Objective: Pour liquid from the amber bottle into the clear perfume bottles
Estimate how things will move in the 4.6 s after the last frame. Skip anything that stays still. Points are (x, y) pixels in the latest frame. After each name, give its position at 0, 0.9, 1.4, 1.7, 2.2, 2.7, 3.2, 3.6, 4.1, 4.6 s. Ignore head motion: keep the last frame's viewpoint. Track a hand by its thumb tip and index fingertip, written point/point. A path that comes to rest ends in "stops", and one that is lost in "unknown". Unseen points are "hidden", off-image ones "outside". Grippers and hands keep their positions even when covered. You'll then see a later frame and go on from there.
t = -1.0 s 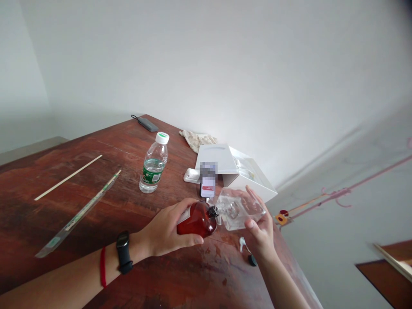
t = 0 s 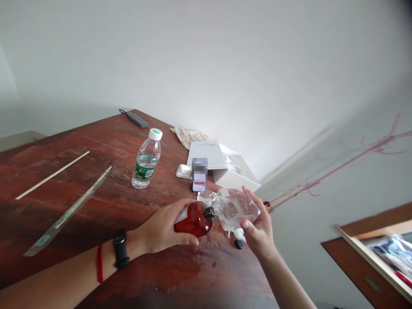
left hand: (200, 246)/(198, 205) (201, 249)/(199, 205) (201, 249)/(200, 204) (201, 248)/(199, 204) (201, 248)/(199, 205) (202, 250)/(199, 204) (202, 251)/(199, 204) (202, 251)/(199, 204) (202, 253)/(199, 205) (201, 255)/(200, 205)
right hand: (242, 220)/(242, 190) (242, 223)/(245, 189) (244, 224)/(245, 186) (242, 222)/(244, 184) (241, 222)/(242, 182) (241, 223)/(242, 179) (240, 223)/(242, 175) (241, 224)/(241, 176) (241, 226)/(239, 177) (242, 229)/(238, 178)

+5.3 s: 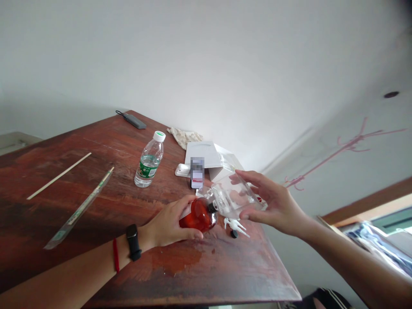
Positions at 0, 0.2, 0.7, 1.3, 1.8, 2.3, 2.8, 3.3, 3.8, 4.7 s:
amber round bottle: (199, 215) (199, 216) (199, 215) (198, 214) (198, 215) (185, 195) (178, 186) (174, 181) (174, 182) (182, 185)
clear square perfume bottle: (237, 196) (237, 196) (240, 199) (234, 208) (214, 199) (209, 193) (212, 197) (193, 219) (188, 224) (199, 226)
left hand: (205, 241)/(201, 201) (205, 241)/(202, 202) (205, 240)/(201, 200) (203, 238)/(201, 200) (204, 238)/(198, 199) (192, 206)/(183, 181) (186, 192)/(174, 175) (183, 184)/(168, 172) (183, 186)/(169, 172) (191, 193)/(177, 172)
right hand: (239, 216)/(236, 174) (239, 216)/(236, 174) (243, 219)/(244, 176) (230, 221)/(236, 195) (211, 213)/(217, 194) (193, 201)/(207, 189) (197, 211)/(208, 186) (181, 246)/(186, 206) (177, 256)/(180, 213) (189, 210)/(194, 193)

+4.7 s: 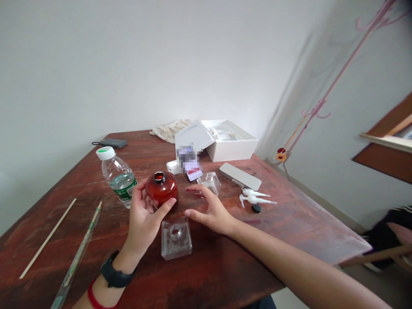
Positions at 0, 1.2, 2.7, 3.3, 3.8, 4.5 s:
amber round bottle: (162, 192) (186, 200) (188, 196) stops
left hand: (174, 198)/(152, 181) (188, 212)/(180, 186) (175, 204)/(167, 203) (170, 216)/(171, 210) stops
right hand: (184, 214)/(186, 192) (182, 225)/(185, 188) (183, 219)/(187, 187) stops

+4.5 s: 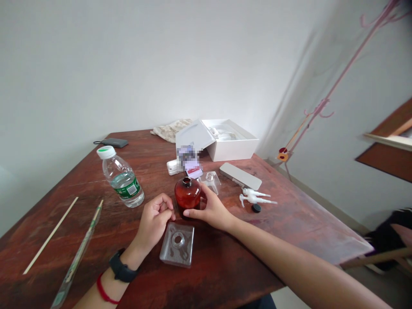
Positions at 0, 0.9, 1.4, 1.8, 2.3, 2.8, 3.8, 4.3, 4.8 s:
left hand: (171, 213)/(171, 211) (160, 189)/(171, 203) (159, 201)/(161, 222) (160, 203)/(161, 225) (164, 200)/(164, 221) (170, 202)/(170, 225) (173, 200)/(176, 224) (177, 200)/(179, 224) (171, 197)/(181, 225)

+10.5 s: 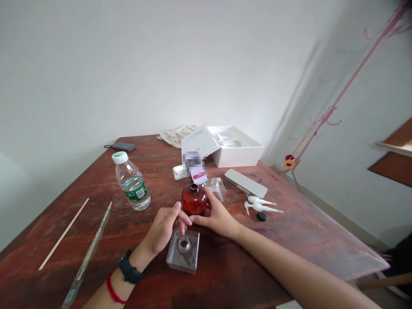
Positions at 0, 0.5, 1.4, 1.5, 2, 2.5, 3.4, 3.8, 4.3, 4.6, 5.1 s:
amber round bottle: (194, 201) (193, 202) (194, 202) (194, 202) (194, 202) (195, 203) (202, 198) (206, 198) (218, 203) (231, 229) (227, 235)
clear square perfume bottle: (183, 251) (183, 251) (183, 251) (183, 251) (183, 251) (183, 251) (183, 251) (186, 241) (186, 241) (187, 239) (183, 240)
left hand: (182, 202)/(191, 229) (183, 203)/(191, 230) (182, 204)/(191, 229) (182, 204)/(192, 228) (186, 207)/(192, 229) (187, 222)/(192, 229) (178, 293)/(189, 224) (185, 274)/(188, 225) (189, 269)/(189, 221) (191, 270)/(188, 225) (189, 262)/(189, 224)
right hand: (188, 223)/(192, 191) (189, 224)/(192, 189) (188, 221)/(192, 190) (188, 222)/(192, 190) (188, 221)/(192, 190) (188, 222)/(192, 189) (194, 213)/(202, 185) (199, 207)/(207, 181) (211, 214)/(217, 185) (225, 248)/(225, 204) (228, 262)/(217, 214)

